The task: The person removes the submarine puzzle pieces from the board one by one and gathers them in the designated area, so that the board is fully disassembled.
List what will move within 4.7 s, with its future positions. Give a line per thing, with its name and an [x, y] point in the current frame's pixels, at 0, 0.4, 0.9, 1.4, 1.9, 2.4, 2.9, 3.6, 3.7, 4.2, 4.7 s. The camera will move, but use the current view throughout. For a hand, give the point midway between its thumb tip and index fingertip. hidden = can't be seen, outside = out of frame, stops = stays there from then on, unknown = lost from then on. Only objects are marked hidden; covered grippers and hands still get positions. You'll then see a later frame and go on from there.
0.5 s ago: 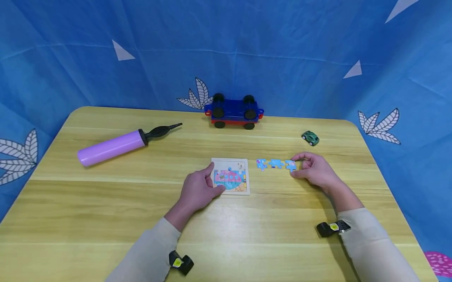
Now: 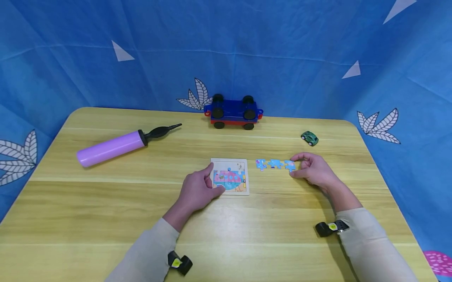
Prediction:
right hand: [291, 167] [290, 167] [287, 170] [265, 172] [239, 173] [226, 174] [225, 177] stops

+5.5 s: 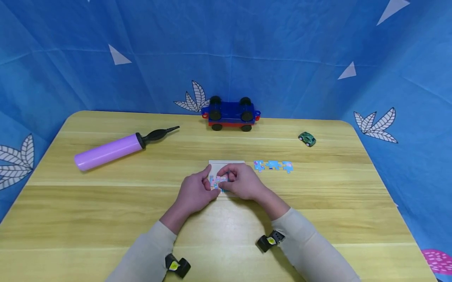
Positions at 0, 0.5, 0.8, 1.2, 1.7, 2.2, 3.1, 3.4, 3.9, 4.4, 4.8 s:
pink jigsaw piece with yellow spot: [217, 181] [218, 180] [217, 178] [217, 179] [220, 177] [229, 180] [259, 180] [262, 178] stops
right hand: [221, 180] [220, 180] [222, 177] [220, 179] [222, 178] [235, 180] [262, 180] stops

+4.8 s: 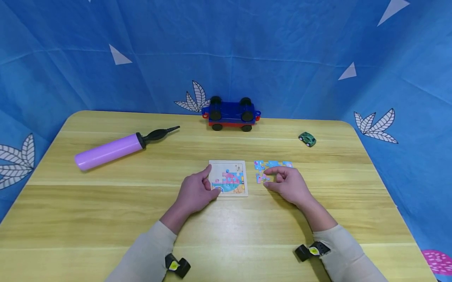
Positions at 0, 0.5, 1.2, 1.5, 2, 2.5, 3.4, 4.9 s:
right hand: [265, 178] [263, 179] [235, 180] [229, 178] stops

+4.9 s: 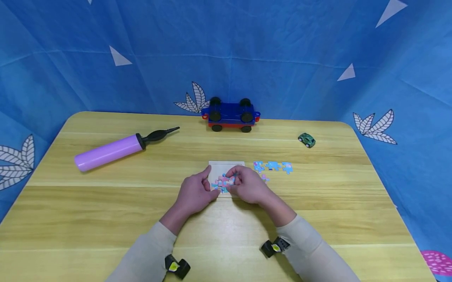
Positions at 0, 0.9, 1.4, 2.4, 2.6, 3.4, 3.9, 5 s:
pink jigsaw piece with blue tabs: [225, 181] [232, 185] [248, 188] [272, 184] [275, 183] [275, 180] [275, 180] hidden
right hand: [228, 182] [236, 184] [252, 188] [276, 184] [278, 183] [278, 179] [279, 179] [264, 182]

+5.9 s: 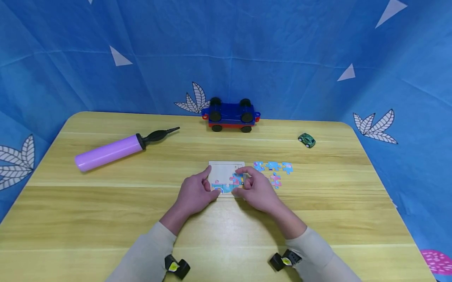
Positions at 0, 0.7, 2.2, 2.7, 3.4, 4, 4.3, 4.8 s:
pink and blue jigsaw piece: [237, 179] [238, 179] [236, 182] [234, 184] [244, 197] [273, 200] [286, 193] [291, 182]
right hand: [236, 181] [236, 182] [240, 183] [239, 185] [249, 197] [278, 200] [291, 194] [294, 183]

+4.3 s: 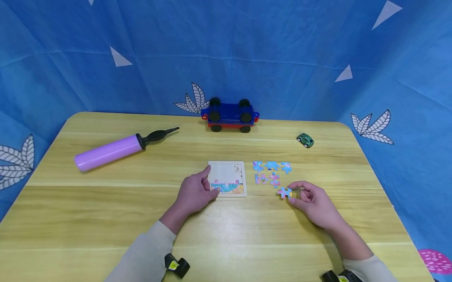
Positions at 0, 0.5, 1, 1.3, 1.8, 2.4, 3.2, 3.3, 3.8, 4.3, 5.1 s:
pink and blue jigsaw piece: [285, 193] [289, 182] stops
right hand: [289, 193] [293, 183] [291, 180] [291, 180] [291, 180] [284, 181] [236, 183] [232, 183] [221, 184] stops

